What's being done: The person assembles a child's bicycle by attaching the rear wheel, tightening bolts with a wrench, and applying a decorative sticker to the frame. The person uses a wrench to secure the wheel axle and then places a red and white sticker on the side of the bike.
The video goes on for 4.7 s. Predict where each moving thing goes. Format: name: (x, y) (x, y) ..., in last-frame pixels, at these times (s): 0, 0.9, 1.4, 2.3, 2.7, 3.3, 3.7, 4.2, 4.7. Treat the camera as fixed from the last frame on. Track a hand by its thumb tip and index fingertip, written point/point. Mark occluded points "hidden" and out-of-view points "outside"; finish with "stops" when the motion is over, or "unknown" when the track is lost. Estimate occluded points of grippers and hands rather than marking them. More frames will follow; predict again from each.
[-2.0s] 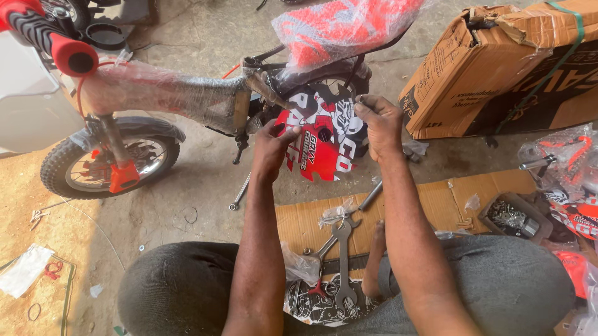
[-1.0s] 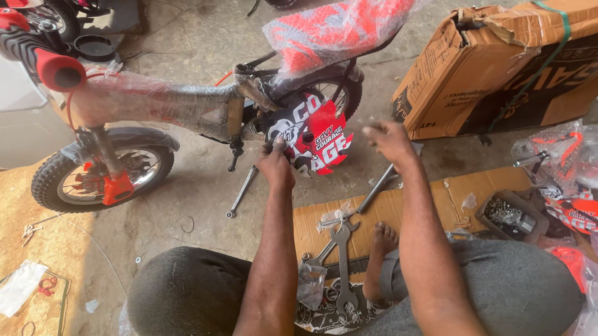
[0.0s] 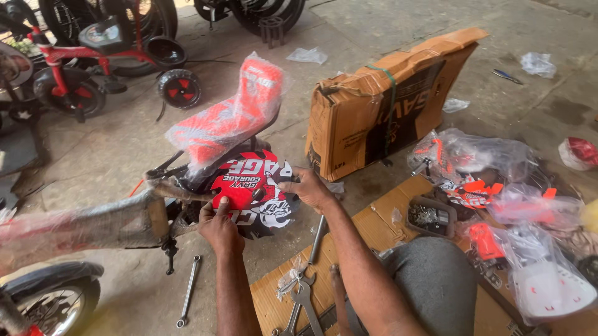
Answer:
red, black and white printed wheel cover disc: (254, 194) (288, 192) (278, 188) (279, 191) (281, 193) (275, 187) (268, 185) (257, 166) (241, 82)
left hand: (226, 196)/(223, 196) (283, 199)/(276, 196) (272, 197)/(273, 190) (271, 198)/(271, 193) (275, 195)/(277, 194) (272, 196)/(268, 196) (267, 185)/(265, 185) (237, 173)/(239, 170) (221, 124)/(217, 106)
right hand: (280, 184)/(278, 173) (302, 184)/(305, 175) (294, 186)/(296, 175) (299, 185)/(300, 181) (308, 189)/(308, 187) (297, 191)/(297, 191) (294, 190)/(292, 187) (289, 169)/(290, 167) (359, 120)/(332, 115)

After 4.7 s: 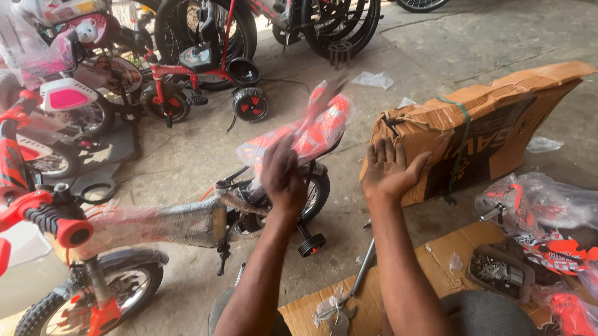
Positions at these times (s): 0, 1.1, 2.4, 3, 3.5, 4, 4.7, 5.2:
red, black and white printed wheel cover disc: (316, 114) (344, 231) (333, 166) (325, 269) (351, 188) (310, 170) (313, 191) (316, 192)
left hand: (291, 151)/(291, 134) (336, 216)/(338, 217) (314, 175)/(318, 168) (329, 221)/(331, 222) (322, 196)/(328, 197) (286, 180)/(290, 174) (305, 195)/(302, 195) (302, 198)/(305, 194)
right hand: (428, 156)/(397, 146) (268, 167)/(270, 124) (401, 131)/(394, 115) (246, 224)/(234, 187) (300, 163)/(303, 135) (337, 162)/(351, 141) (333, 189)/(332, 187) (332, 192)/(332, 191)

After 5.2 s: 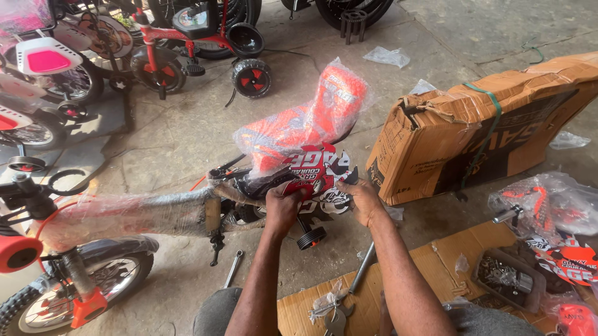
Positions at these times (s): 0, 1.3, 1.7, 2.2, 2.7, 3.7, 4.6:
red, black and white printed wheel cover disc: (320, 183) (329, 184) (321, 194) (336, 210) (334, 209) (318, 209) (310, 205)
left hand: (304, 190)/(308, 185) (329, 197)/(330, 181) (304, 201)/(304, 194) (321, 218)/(321, 204) (318, 229)/(315, 221) (313, 230)/(313, 228) (301, 229)/(301, 229)
right hand: (337, 183)/(337, 182) (349, 185)/(351, 186) (342, 201)/(344, 197) (353, 217)/(362, 214) (352, 215)/(354, 212) (332, 211)/(336, 206) (323, 210)/(323, 208)

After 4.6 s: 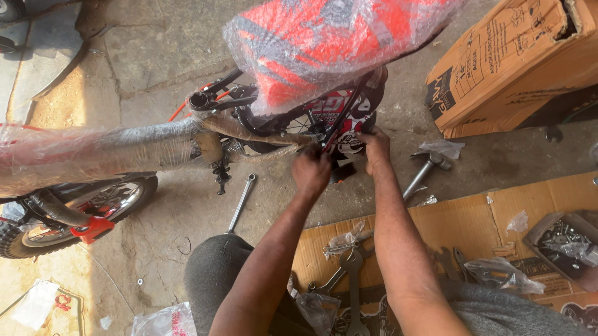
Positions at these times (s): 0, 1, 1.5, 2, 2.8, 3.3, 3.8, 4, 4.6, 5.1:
red, black and white printed wheel cover disc: (340, 121) (368, 169) (364, 156) (367, 141) (351, 122) (343, 128) (346, 127) (343, 127) (335, 123) (326, 121)
left hand: (325, 153)/(324, 151) (351, 129)/(342, 135) (340, 149)/(338, 145) (351, 149)/(350, 147) (361, 153)/(359, 148) (317, 120)/(321, 108) (321, 114)/(322, 106) (316, 119)/(318, 112) (321, 146)/(316, 123) (320, 145)/(318, 128)
right hand: (356, 129)/(356, 125) (386, 159)/(382, 146) (389, 151)/(393, 137) (384, 134)/(389, 122) (363, 123)/(365, 113) (358, 117)/(359, 107) (365, 121)/(366, 110) (358, 120)/(357, 110) (347, 113)/(345, 100) (344, 109)/(338, 94)

